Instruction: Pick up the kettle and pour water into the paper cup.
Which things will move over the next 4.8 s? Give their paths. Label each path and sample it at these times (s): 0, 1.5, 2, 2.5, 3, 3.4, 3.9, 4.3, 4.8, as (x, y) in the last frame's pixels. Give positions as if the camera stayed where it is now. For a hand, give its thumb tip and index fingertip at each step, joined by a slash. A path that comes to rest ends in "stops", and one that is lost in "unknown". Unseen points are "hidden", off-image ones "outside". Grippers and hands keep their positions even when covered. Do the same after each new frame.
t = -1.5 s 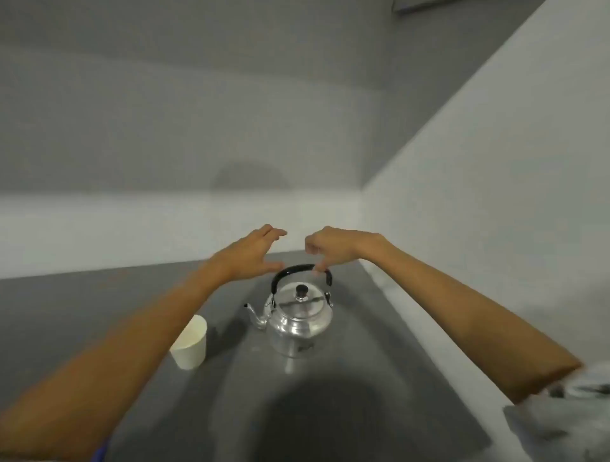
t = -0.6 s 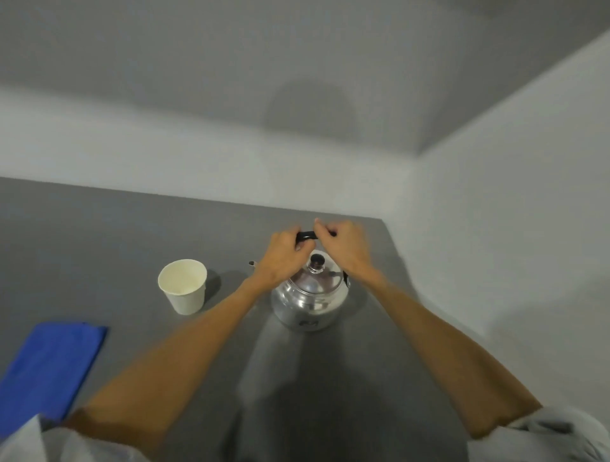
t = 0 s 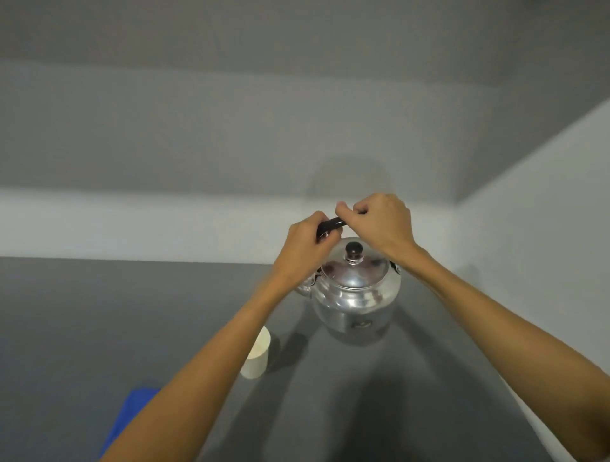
silver kettle with black handle: (355, 291) (327, 320) (330, 317) (332, 315) (333, 314) (333, 314) (334, 313) stops
left hand: (340, 228)/(332, 234) (266, 370)/(251, 337) stops
right hand: (343, 205)/(368, 227) (294, 259)/(325, 271) (297, 253)/(328, 267) (299, 250)/(330, 263) (299, 249)/(330, 261) (298, 249)/(329, 260) (300, 246)/(331, 258) stops

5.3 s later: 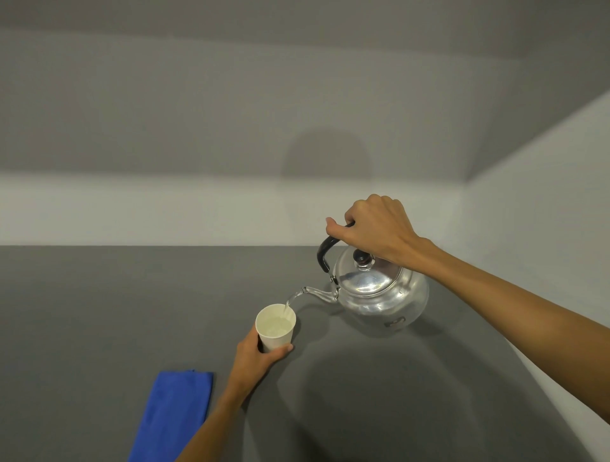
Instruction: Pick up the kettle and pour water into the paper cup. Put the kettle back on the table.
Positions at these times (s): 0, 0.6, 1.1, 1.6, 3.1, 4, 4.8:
silver kettle with black handle: (378, 287) (377, 286) (388, 296) (396, 330) (382, 321) stops
folded blue cloth: (171, 418) (171, 418) (171, 418) (171, 418) (171, 418) (171, 418) (161, 442)
left hand: (292, 347)/(275, 319) (293, 346)/(275, 319) (299, 346)/(280, 319) (254, 361)/(262, 322) (377, 260)/(377, 275) (383, 265)/(376, 264) (213, 444)/(202, 418)
right hand: (331, 220)/(367, 233) (330, 220)/(366, 232) (346, 223)/(383, 237) (388, 257)/(420, 278) (380, 252)/(398, 276) (389, 246)/(397, 271) (216, 383)/(218, 383)

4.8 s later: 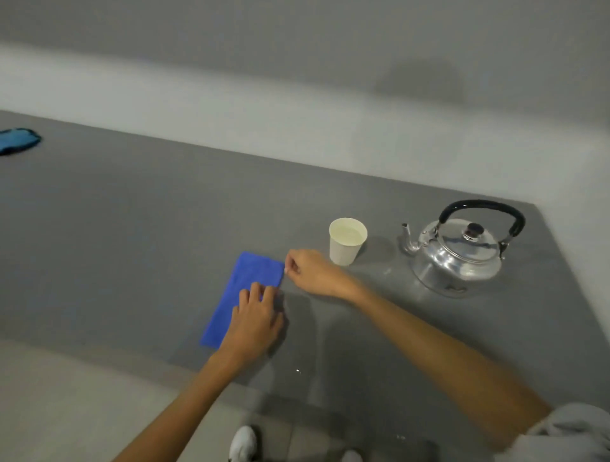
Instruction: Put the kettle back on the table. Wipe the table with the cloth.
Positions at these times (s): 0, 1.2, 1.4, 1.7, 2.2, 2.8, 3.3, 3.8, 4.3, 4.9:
folded blue cloth: (243, 298) (284, 321) (280, 336) (353, 375) (317, 350) (407, 332) (369, 319) (413, 347) (351, 318) (404, 332)
left hand: (282, 310)/(275, 290) (249, 283)/(251, 277) (262, 285)/(265, 268) (281, 303)/(279, 278) stops
right hand: (290, 267)/(290, 268) (266, 288)/(284, 267) (259, 309)/(274, 281) (332, 342)/(340, 315) (295, 321)/(308, 293) (389, 305)/(398, 281) (351, 296)/(357, 271) (393, 317)/(402, 290) (333, 294)/(345, 270) (384, 306)/(392, 280)

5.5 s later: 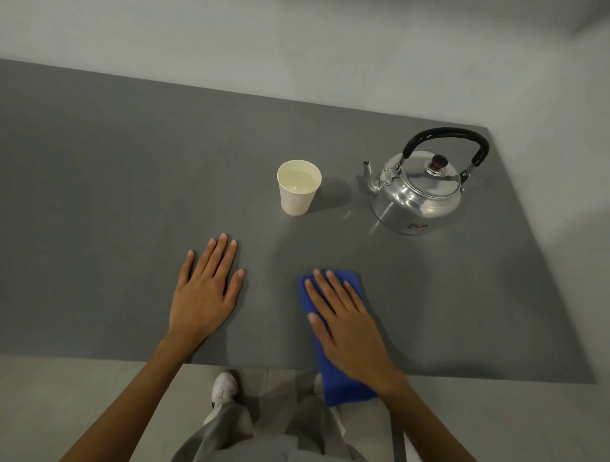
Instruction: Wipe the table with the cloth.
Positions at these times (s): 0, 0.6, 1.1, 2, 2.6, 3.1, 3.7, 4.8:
folded blue cloth: (338, 335) (350, 298) (417, 306) (374, 303) (289, 297) (300, 278) (244, 329) (221, 277)
left hand: (240, 272)/(230, 241) (241, 273)/(231, 241) (240, 273)/(230, 242) (239, 272)/(229, 241) (256, 265)/(253, 242) (321, 261)/(303, 231) (267, 326)/(263, 287) (244, 261)/(231, 229)
right hand: (311, 314)/(312, 278) (325, 278)/(325, 248) (394, 284)/(389, 254) (352, 278)/(348, 249) (294, 291)/(291, 263) (357, 283)/(360, 256) stops

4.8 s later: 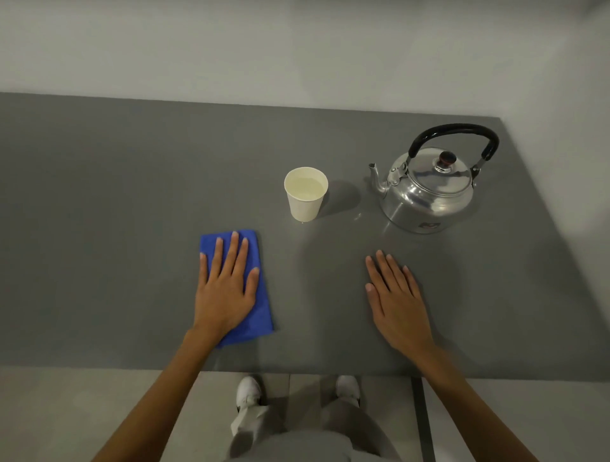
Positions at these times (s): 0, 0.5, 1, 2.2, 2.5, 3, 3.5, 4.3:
folded blue cloth: (235, 287) (300, 320) (210, 303) (246, 263) (298, 316) (268, 332) (247, 322) (209, 288)
left hand: (257, 270)/(243, 239) (323, 314)/(317, 277) (233, 292)/(227, 256) (276, 256)/(253, 223) (327, 322)/(318, 277) (285, 355)/(279, 311) (250, 338)/(239, 300) (208, 312)/(174, 292)
right hand: (372, 284)/(373, 257) (372, 286)/(374, 258) (371, 286)/(373, 258) (372, 285)/(373, 258) (369, 286)/(372, 258) (270, 281)/(279, 253) (232, 265)/(233, 256) (200, 233)/(200, 219)

